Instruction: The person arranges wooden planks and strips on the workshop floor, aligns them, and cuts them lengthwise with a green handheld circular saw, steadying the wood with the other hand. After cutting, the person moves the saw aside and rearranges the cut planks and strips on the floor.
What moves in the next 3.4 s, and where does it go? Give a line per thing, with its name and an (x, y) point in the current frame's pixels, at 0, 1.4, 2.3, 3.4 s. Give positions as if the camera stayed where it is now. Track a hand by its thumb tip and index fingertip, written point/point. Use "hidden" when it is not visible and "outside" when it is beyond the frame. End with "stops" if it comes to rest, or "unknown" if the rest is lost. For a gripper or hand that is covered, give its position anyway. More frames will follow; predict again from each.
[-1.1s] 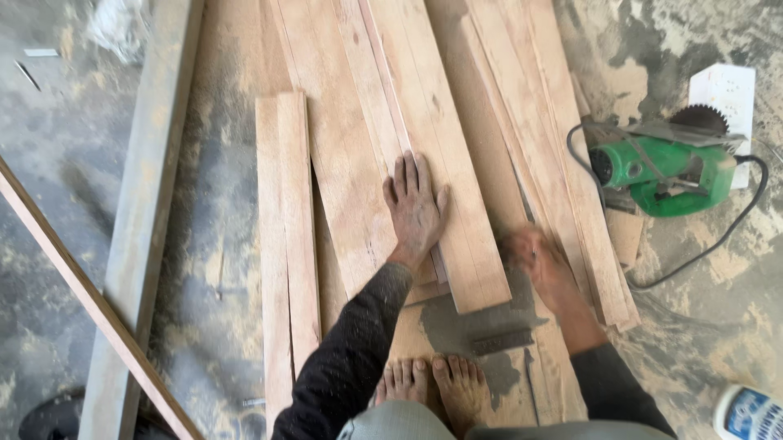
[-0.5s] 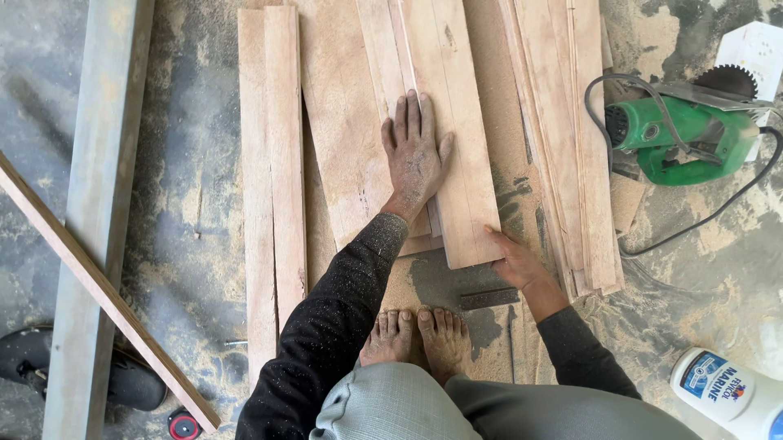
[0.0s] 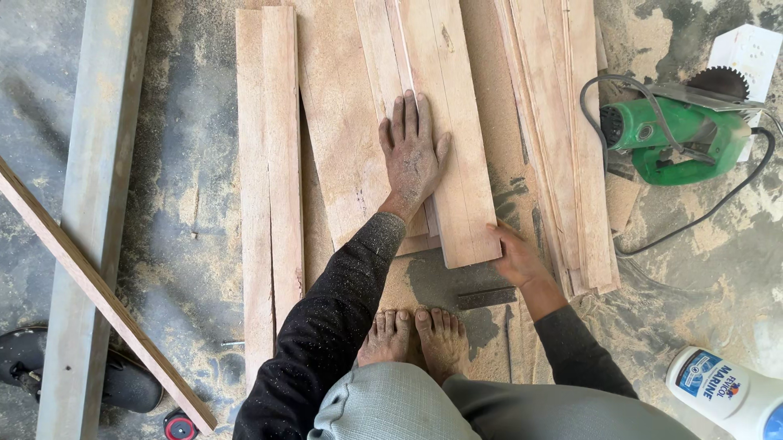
right hand: (486, 235)/(483, 218) (531, 198)/(505, 178) (507, 202)/(486, 189) (512, 202)/(494, 189)

